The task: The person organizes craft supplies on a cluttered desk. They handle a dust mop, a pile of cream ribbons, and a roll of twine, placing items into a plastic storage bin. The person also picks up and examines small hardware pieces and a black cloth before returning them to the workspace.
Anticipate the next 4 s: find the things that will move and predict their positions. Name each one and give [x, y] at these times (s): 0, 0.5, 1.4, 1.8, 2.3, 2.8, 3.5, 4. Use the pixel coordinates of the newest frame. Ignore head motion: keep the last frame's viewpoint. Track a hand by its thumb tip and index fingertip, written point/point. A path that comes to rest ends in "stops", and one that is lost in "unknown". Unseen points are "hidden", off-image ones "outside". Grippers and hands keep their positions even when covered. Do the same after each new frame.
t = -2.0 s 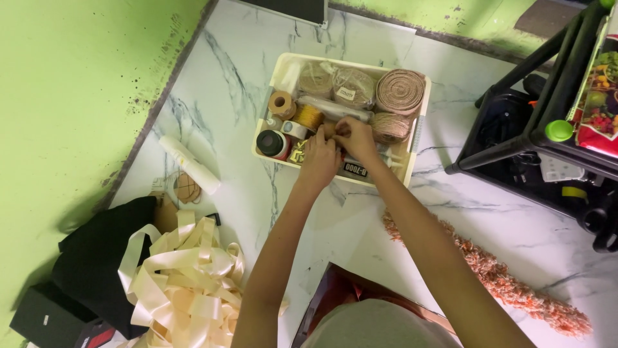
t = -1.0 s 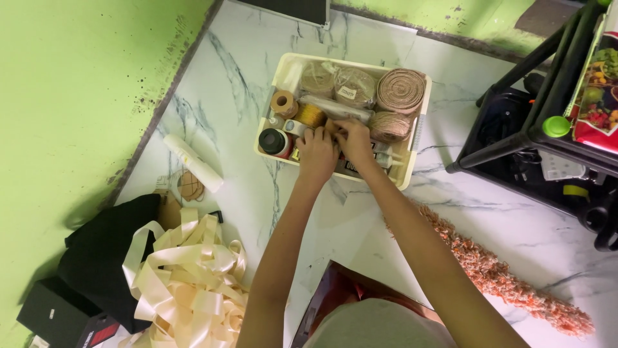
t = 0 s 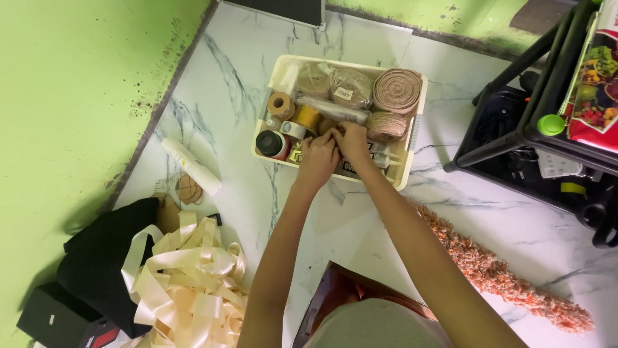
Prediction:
pile of cream satin ribbon: [188, 285] [188, 285] [188, 285] [188, 285] [188, 285] [170, 312] outside outside
round cardboard disc: [188, 189] [188, 189] [188, 189] [188, 189] [188, 189] [188, 189] [188, 189] [184, 176]
small brown spool: [327, 127] [329, 127] [329, 129] [325, 142] stops
left hand: [336, 149]/[334, 136] [330, 146]/[324, 138] [329, 148]/[326, 139] [309, 186]/[302, 168] [218, 308]/[160, 308] [176, 345]/outside outside [185, 248]/[180, 241]
right hand: [332, 128]/[337, 123] [330, 129]/[335, 126] [343, 140]/[333, 121] [313, 182]/[302, 162] [236, 309]/[187, 270] [161, 343]/[135, 347] [150, 309]/[133, 295] [203, 191]/[186, 178]

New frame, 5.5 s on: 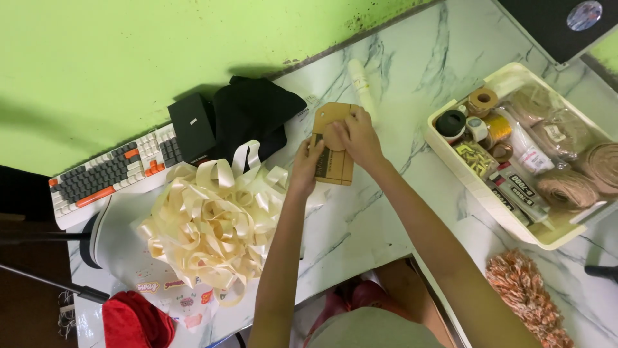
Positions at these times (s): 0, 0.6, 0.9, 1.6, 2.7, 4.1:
brown cardboard card: [334, 147] [397, 144] [481, 121] [613, 35] [546, 55] [595, 69]
round cardboard disc: [336, 135] [400, 141] [486, 122] [614, 51] hidden hidden
white plastic-wrapped roll: [362, 87] [362, 87] [362, 87] [362, 87] [362, 87] [418, 111]
left hand: [320, 141]/[321, 137] [384, 145]/[379, 137] [462, 125]/[456, 117] [558, 111]/[559, 89] [559, 110]/[564, 80] [432, 165]/[410, 127]
right hand: [336, 126]/[346, 128] [401, 141]/[419, 118] [488, 129]/[500, 107] outside [568, 77]/[553, 56] [409, 113]/[419, 92]

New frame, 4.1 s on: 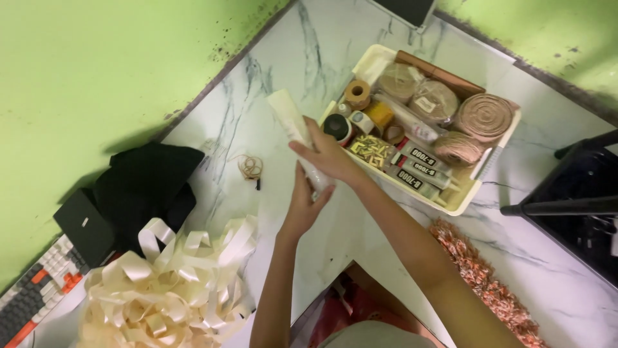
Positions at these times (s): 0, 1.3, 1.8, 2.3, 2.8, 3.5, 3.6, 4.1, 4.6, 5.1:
white plastic-wrapped roll: [300, 140] [395, 72] [386, 89] [388, 88] [405, 57] [437, 60] [453, 76] stops
length of jute twine: [249, 166] [249, 166] [249, 166] [249, 166] [249, 166] [249, 166] [249, 166] [249, 166] [261, 161] [260, 178]
small black L-shaped corner piece: [258, 183] [258, 183] [258, 183] [258, 183] [258, 183] [258, 183] [258, 183] [263, 177] [268, 172] [290, 175]
left hand: [331, 186]/[301, 153] [393, 122]/[398, 104] [395, 127]/[397, 117] [391, 122]/[391, 118] [396, 92]/[396, 69] [402, 85]/[392, 49] [396, 94]/[391, 62] [279, 163]/[275, 150] [264, 191]/[253, 173] [256, 182]/[255, 181]
right hand: [290, 146]/[300, 116] [399, 91]/[415, 55] [385, 102]/[392, 72] [389, 103]/[386, 67] [405, 62]/[407, 41] [421, 87]/[436, 43] [401, 95]/[414, 54] [291, 168]/[277, 145] [276, 182]/[265, 165] [298, 174]/[287, 164]

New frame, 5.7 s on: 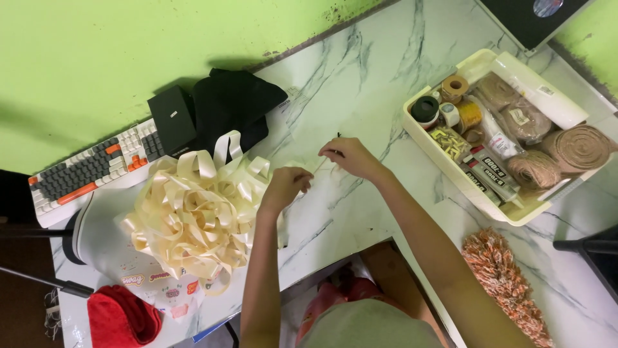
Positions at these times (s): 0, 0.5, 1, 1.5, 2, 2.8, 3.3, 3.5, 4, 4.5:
length of jute twine: [318, 168] [302, 190] [307, 176] [311, 181] [295, 197] [313, 180] [274, 184] [290, 189] [303, 191] [309, 193]
left hand: [307, 174]/[311, 173] [283, 161]/[285, 153] [285, 184]/[296, 184] [304, 188]/[311, 184] [282, 178]/[285, 167] [272, 186]/[278, 193] [263, 181]/[272, 180] [286, 185]/[297, 187] [299, 193]/[310, 186] [295, 191]/[309, 185]
right hand: [327, 157]/[322, 155] [317, 201]/[322, 204] [328, 170]/[331, 171] [323, 162]/[323, 170] [314, 220]/[311, 223] [328, 172]/[326, 173] [329, 175]/[329, 158] [297, 189]/[291, 177] [307, 178]/[308, 179] [312, 174]/[313, 174]

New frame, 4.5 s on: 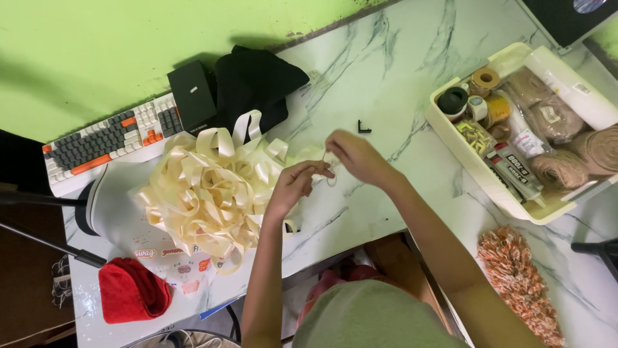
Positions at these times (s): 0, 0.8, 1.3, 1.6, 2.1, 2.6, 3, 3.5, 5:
length of jute twine: [325, 166] [317, 168] [324, 172] [326, 163] [334, 161] [367, 161] [414, 151] [473, 167] [485, 163]
left hand: [309, 166]/[323, 162] [308, 162]/[318, 149] [317, 166]/[330, 164] [308, 158]/[327, 152] [321, 157]/[335, 148] [360, 153]/[366, 167] [411, 145]/[411, 162] [466, 157]/[470, 170] [480, 165]/[483, 177]
right hand: [328, 149]/[328, 149] [329, 181]/[331, 185] [333, 174]/[335, 177] [336, 176]/[338, 180] [339, 172]/[343, 174] [372, 160]/[370, 161] [420, 159]/[417, 154] [478, 173]/[476, 169] [494, 170]/[483, 168]

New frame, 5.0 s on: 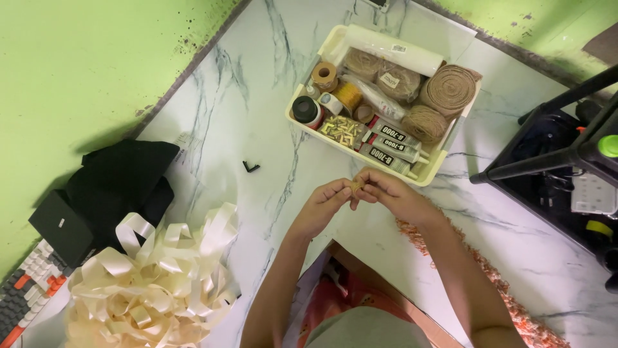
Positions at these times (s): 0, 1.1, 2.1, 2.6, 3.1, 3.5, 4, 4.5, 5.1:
length of jute twine: [354, 186] [355, 197] [355, 201] [346, 192] [346, 195] [341, 197] [339, 197] [341, 198] [348, 176]
left hand: [350, 191]/[358, 199] [352, 203]/[358, 206] [350, 205]/[356, 208] [337, 191]/[342, 197] [338, 196]/[347, 195] [339, 203]/[347, 199] [335, 200]/[342, 198] [337, 204]/[342, 202] [340, 179]/[348, 172]
right hand: [364, 189]/[356, 190] [363, 201]/[359, 202] [361, 205]/[358, 200] [348, 197]/[350, 190] [353, 193]/[349, 190] [348, 202]/[343, 199] [343, 203]/[341, 200] [346, 204]/[340, 201] [355, 176]/[353, 172]

